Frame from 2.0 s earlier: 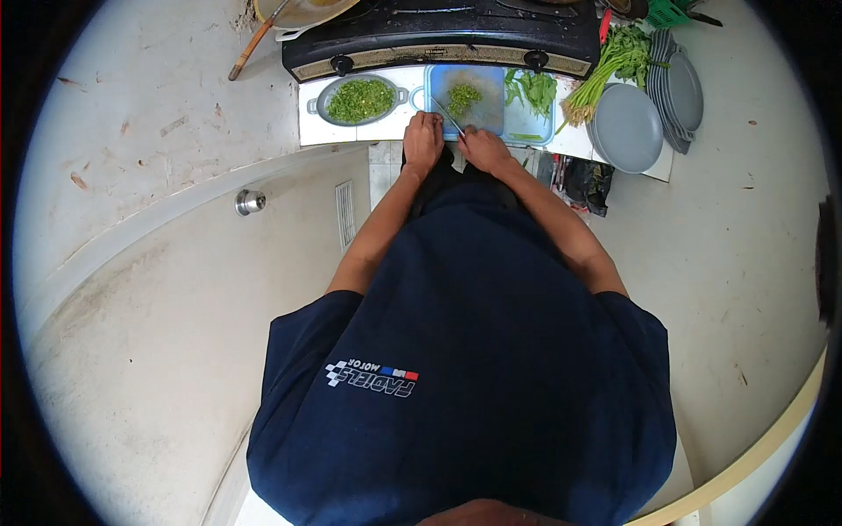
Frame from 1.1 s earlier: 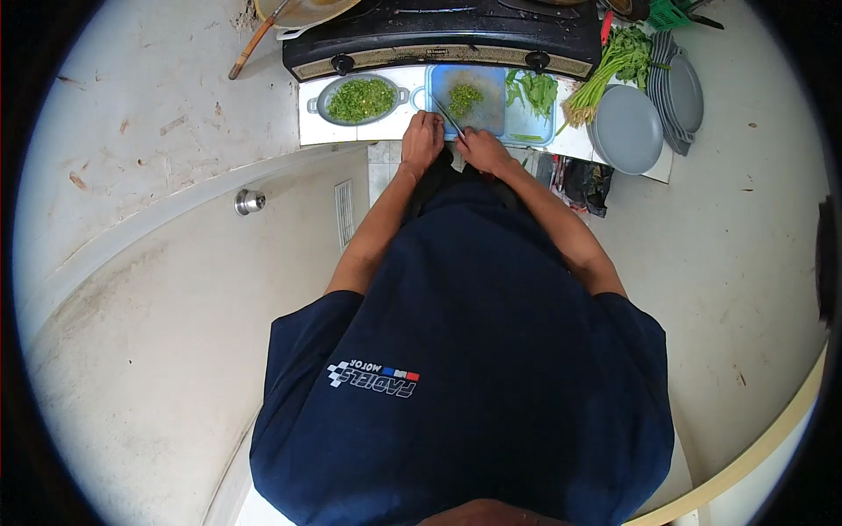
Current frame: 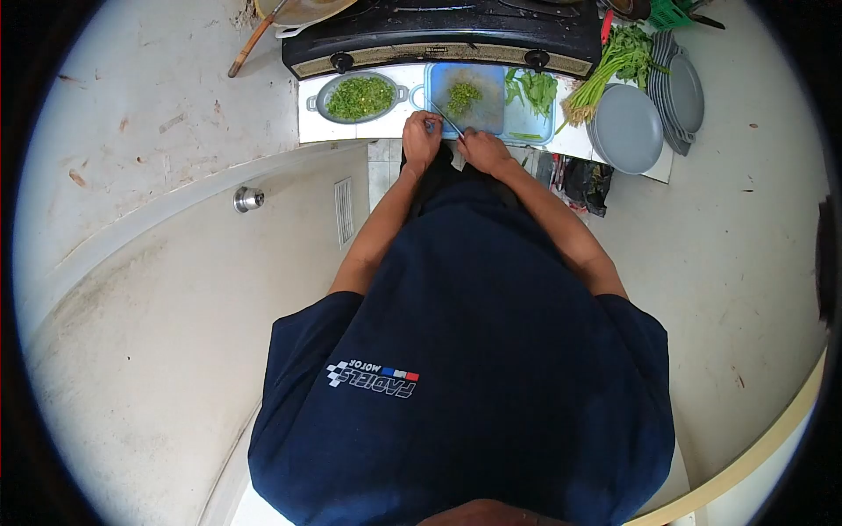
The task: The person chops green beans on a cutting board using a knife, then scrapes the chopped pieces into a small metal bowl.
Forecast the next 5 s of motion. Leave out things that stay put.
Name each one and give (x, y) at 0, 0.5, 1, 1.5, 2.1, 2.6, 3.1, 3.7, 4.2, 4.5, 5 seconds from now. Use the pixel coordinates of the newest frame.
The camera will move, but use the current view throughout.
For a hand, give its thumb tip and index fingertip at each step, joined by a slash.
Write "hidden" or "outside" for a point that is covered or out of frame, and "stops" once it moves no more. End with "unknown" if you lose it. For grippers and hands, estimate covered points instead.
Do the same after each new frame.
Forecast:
red-handled knife: (454, 126) (453, 128) (452, 126) (454, 129) (451, 128) (455, 111) (463, 110) (468, 113) (467, 125) (469, 104) (462, 109)
left hand: (438, 121)/(435, 119) (439, 119)/(434, 118) (440, 119)/(424, 118) (439, 120)/(425, 119) (438, 120)/(426, 120) (431, 121)/(422, 115) (446, 113)/(453, 91) (444, 114)/(467, 94) (419, 104)/(427, 91) stops
right hand: (459, 142)/(471, 141) (459, 145)/(471, 143) (458, 142)/(469, 139) (460, 144)/(471, 141) (458, 141)/(468, 137) (466, 128)/(476, 126) (473, 128)/(487, 122) (474, 131)/(489, 128) (481, 135)/(492, 129) (482, 114)/(492, 108) (474, 121)/(486, 116)

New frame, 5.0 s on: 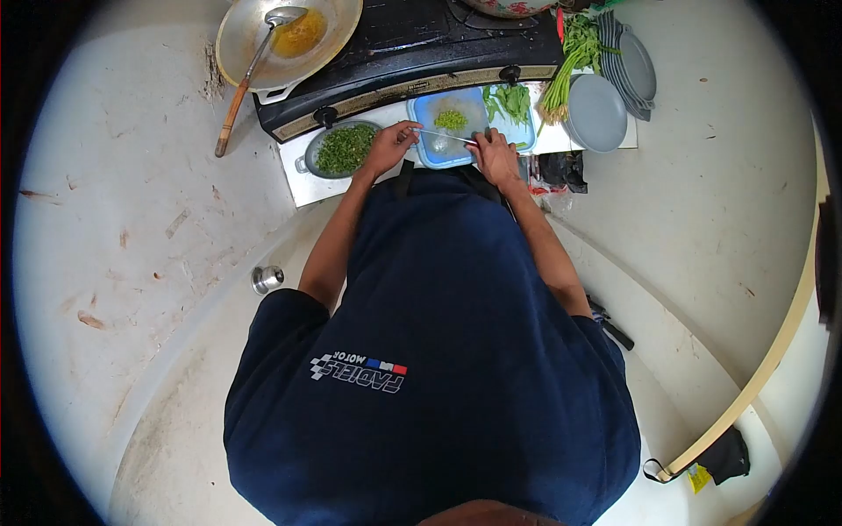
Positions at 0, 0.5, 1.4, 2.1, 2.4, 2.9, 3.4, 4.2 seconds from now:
red-handled knife: (455, 138) (457, 135) (518, 164) (562, 198) (561, 190) (552, 168) (538, 187) (504, 173)
short green stalk piece: (520, 145) (520, 145) (520, 145) (522, 148) (522, 147) (521, 149) (506, 177) (442, 141)
left hand: (415, 137)/(422, 127) (425, 143)/(432, 123) (467, 143)/(470, 129) (518, 151)/(517, 142) (520, 151)/(519, 143) (520, 155)/(517, 147) (506, 179)/(508, 173) (444, 144)/(445, 133)
right hand: (470, 147)/(478, 139) (469, 147)/(477, 137) (522, 179)/(529, 178) (559, 213)/(560, 215) (560, 206)/(560, 207) (558, 183)/(560, 183) (547, 202)/(550, 195) (514, 190)/(519, 191)

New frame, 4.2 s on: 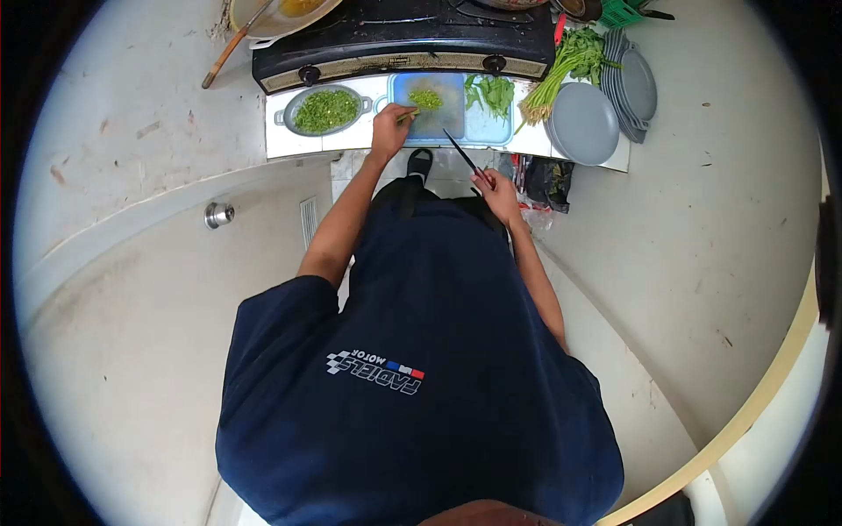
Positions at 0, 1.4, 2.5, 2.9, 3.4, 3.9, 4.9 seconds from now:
red-handled knife: (467, 159) (438, 141) (435, 141) (430, 137) (428, 133) (432, 134) (425, 132)
right hand: (473, 177)/(480, 181) (442, 157)/(454, 158) (437, 158)/(448, 159) (432, 154)/(445, 154) (429, 149)/(442, 148) (434, 153)/(448, 152) (427, 147)/(440, 149)

